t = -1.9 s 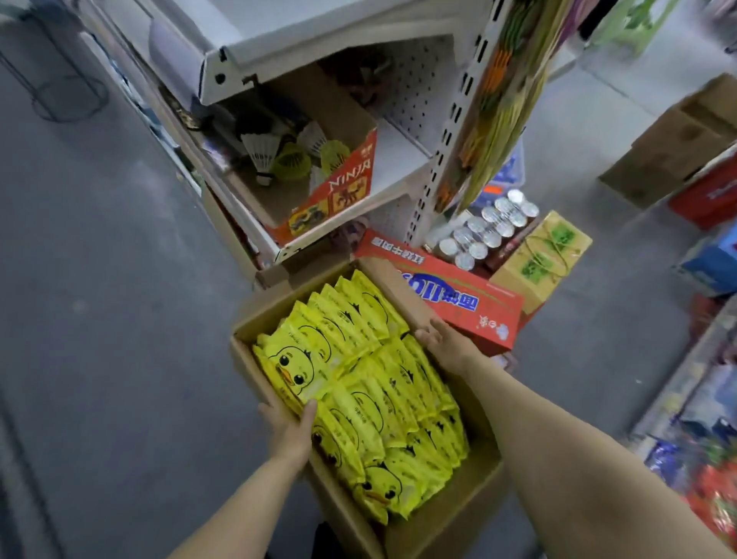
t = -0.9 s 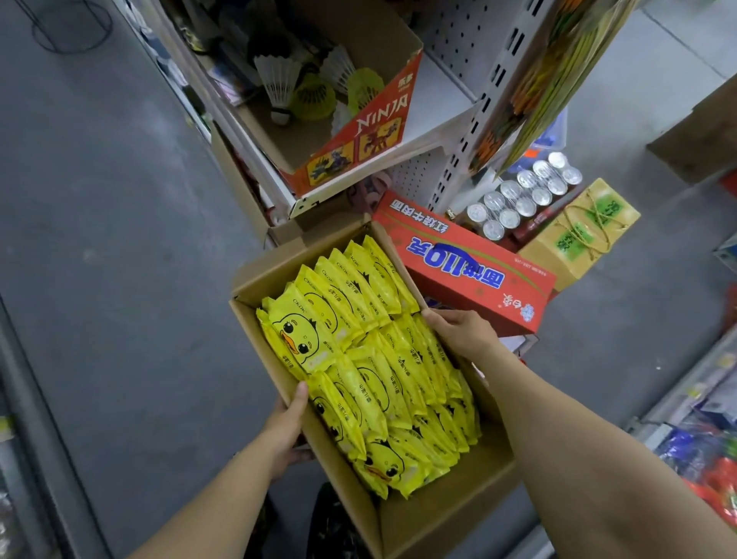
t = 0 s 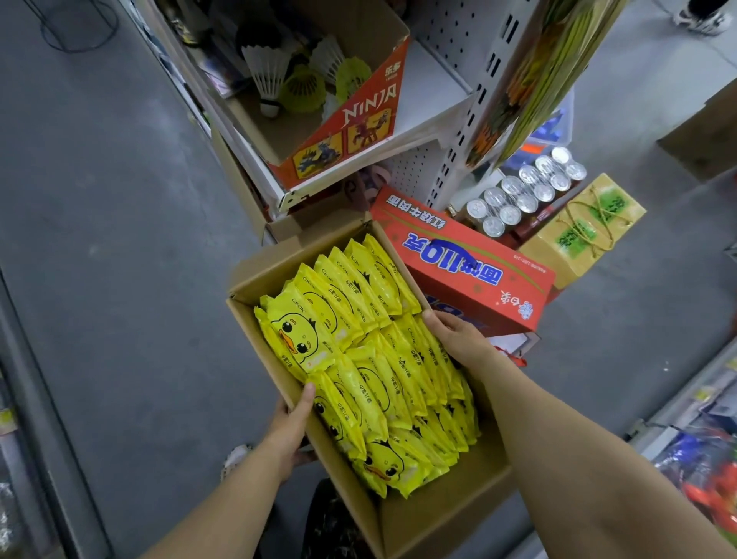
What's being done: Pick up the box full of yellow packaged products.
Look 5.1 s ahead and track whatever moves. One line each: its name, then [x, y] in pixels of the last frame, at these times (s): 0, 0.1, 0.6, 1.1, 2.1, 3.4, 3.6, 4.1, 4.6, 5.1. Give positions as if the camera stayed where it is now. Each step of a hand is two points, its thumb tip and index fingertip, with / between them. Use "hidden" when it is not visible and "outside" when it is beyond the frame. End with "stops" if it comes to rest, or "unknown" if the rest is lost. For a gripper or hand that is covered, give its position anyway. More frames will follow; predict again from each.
open cardboard box of yellow packets: [368, 380] [369, 379] [373, 385] [317, 406] outside outside outside outside outside outside
left hand: [314, 382]/[304, 394] [320, 384]/[304, 394] [288, 387]/[287, 401] [203, 381]/[204, 394] outside outside outside outside outside outside
right hand: [422, 311]/[426, 313] [420, 311]/[428, 313] [419, 314]/[434, 339] [354, 328]/[379, 353] outside outside outside outside outside outside

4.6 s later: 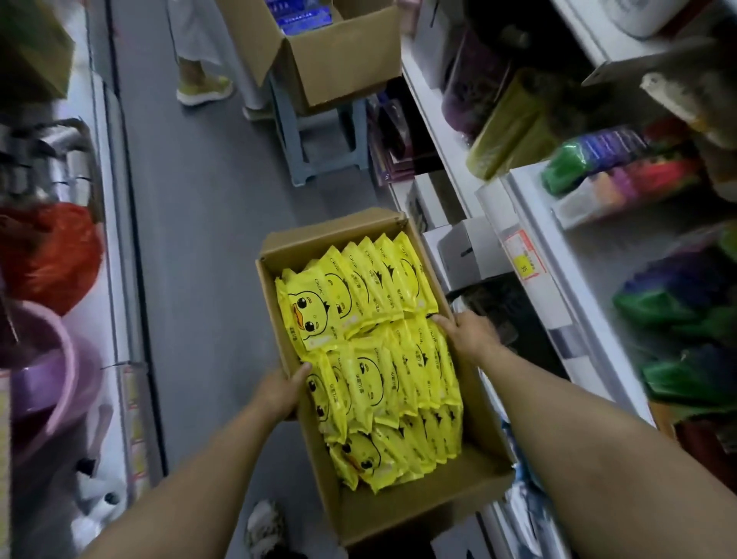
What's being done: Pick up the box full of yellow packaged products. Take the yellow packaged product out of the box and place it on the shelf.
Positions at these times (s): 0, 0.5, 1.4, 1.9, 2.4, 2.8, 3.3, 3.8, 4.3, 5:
open cardboard box of yellow packets: [378, 375] [366, 377] [368, 363] stops
yellow duck packet: hidden hidden [320, 309] [333, 295] [384, 289] [564, 234] outside outside outside outside
yellow duck packet: hidden hidden [356, 383] [350, 393] [418, 394] [613, 413] outside outside outside outside
left hand: [310, 363]/[304, 374] [299, 310]/[281, 287] [329, 327]/[342, 303] [314, 317]/[326, 299] [396, 281]/[398, 263] [535, 240]/[554, 232] outside outside outside outside
right hand: [432, 315]/[448, 334] [421, 351]/[441, 358] [346, 381]/[369, 384] [352, 384]/[380, 398] [406, 387]/[440, 406] [591, 434]/[628, 429] unknown

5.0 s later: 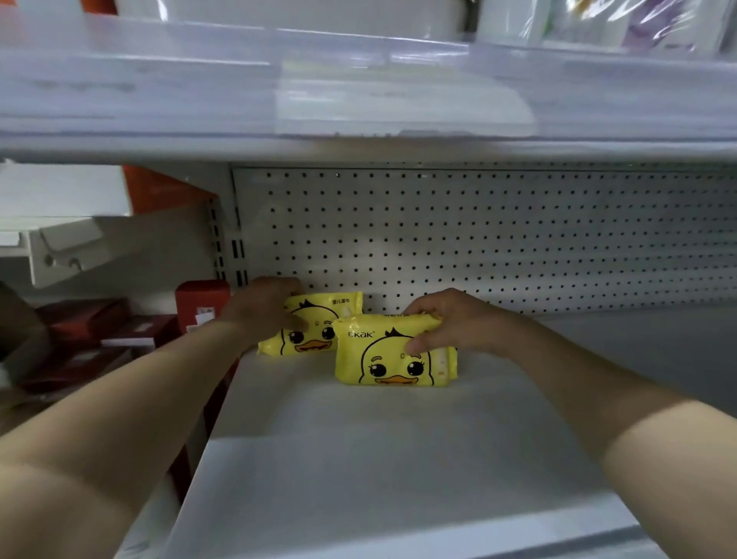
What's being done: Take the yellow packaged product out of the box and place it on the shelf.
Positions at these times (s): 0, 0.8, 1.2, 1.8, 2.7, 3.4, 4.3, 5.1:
yellow duck packet: [313, 325] [312, 313] [308, 292] hidden hidden hidden hidden hidden
yellow duck packet: [396, 352] [394, 347] [344, 334] [319, 320] [315, 311] stops
left hand: [307, 328]/[301, 306] [300, 315]/[287, 278] [335, 328]/[329, 300] [302, 315]/[288, 277] outside outside outside unknown
right hand: [404, 353]/[399, 326] [403, 345]/[397, 323] [351, 335]/[346, 303] [325, 313]/[343, 275] outside outside outside unknown

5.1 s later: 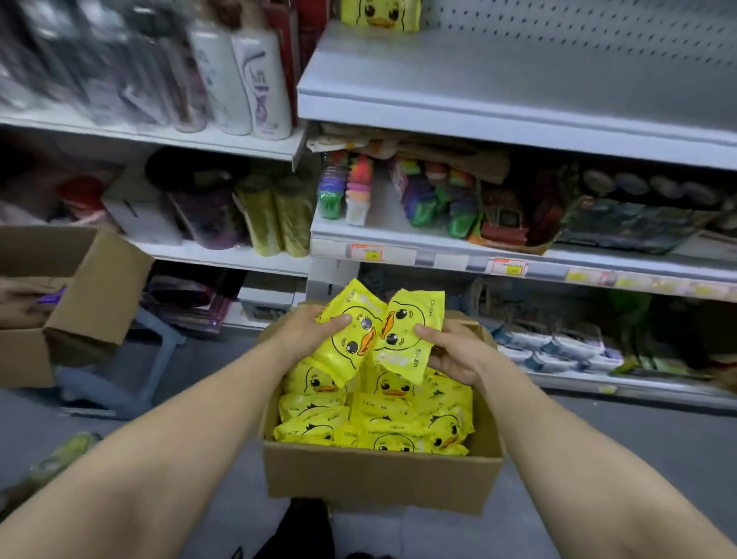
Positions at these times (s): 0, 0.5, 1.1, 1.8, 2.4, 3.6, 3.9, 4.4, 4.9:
yellow duck packet: [348, 330] [362, 243] [375, 35] [365, 15] outside outside outside hidden hidden
yellow duck packet: [409, 332] [460, 252] [478, 57] [433, 30] [428, 28] [381, 18] [376, 9] [374, 2] outside
left hand: [356, 315]/[344, 320] [361, 250]/[349, 239] [383, 57]/[373, 44] [372, 26]/outside [377, 13]/outside outside outside outside [382, 108]/[362, 65]
right hand: [413, 334]/[411, 329] [459, 244]/[446, 242] [466, 102]/[472, 75] [441, 51]/[442, 26] [441, 48]/[437, 21] [396, 3]/[400, 0] [383, 2]/outside [403, 16]/outside [418, 104]/[426, 49]

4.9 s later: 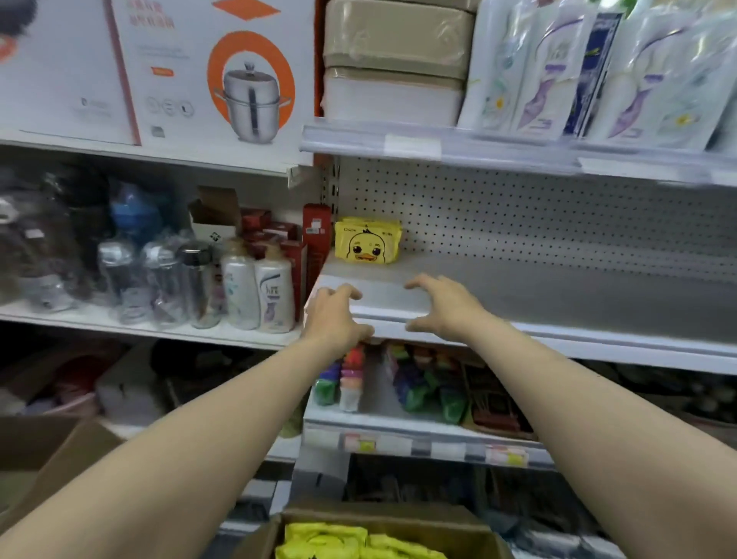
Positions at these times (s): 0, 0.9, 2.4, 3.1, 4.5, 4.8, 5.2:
yellow duck packet: hidden outside outside [376, 349] [366, 246] [365, 245] [358, 227]
yellow duck packet: hidden outside outside [482, 376] [421, 270] [413, 268] [373, 257]
left hand: [374, 329]/[358, 296] outside/[321, 556] outside/[372, 556] [373, 358]/[374, 341] [364, 253]/[363, 228] [365, 250]/[362, 223] [352, 212]/[342, 209]
right hand: [404, 326]/[407, 285] outside/[398, 545] outside/[454, 555] [478, 385]/[480, 367] [425, 275]/[423, 265] [416, 273]/[415, 261] [374, 260]/[374, 237]

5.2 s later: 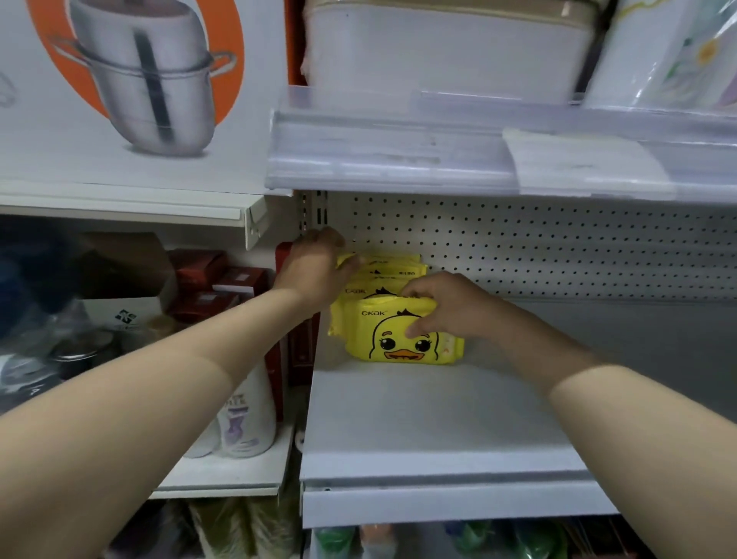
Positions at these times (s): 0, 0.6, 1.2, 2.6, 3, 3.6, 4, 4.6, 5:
yellow duck packet: [402, 331] [388, 319] [397, 314] stops
yellow duck packet: hidden hidden outside outside outside outside outside [443, 446] [418, 374]
yellow duck packet: hidden hidden outside outside outside outside outside [661, 471] [614, 426]
left hand: [360, 258]/[340, 251] [360, 283]/[343, 273] outside/[395, 527] outside outside outside outside [429, 400]/[371, 348] [403, 358]/[398, 308]
right hand: [405, 337]/[397, 294] [408, 325]/[410, 274] outside/[516, 484] outside outside outside outside [578, 418]/[569, 385] [575, 400]/[569, 371]

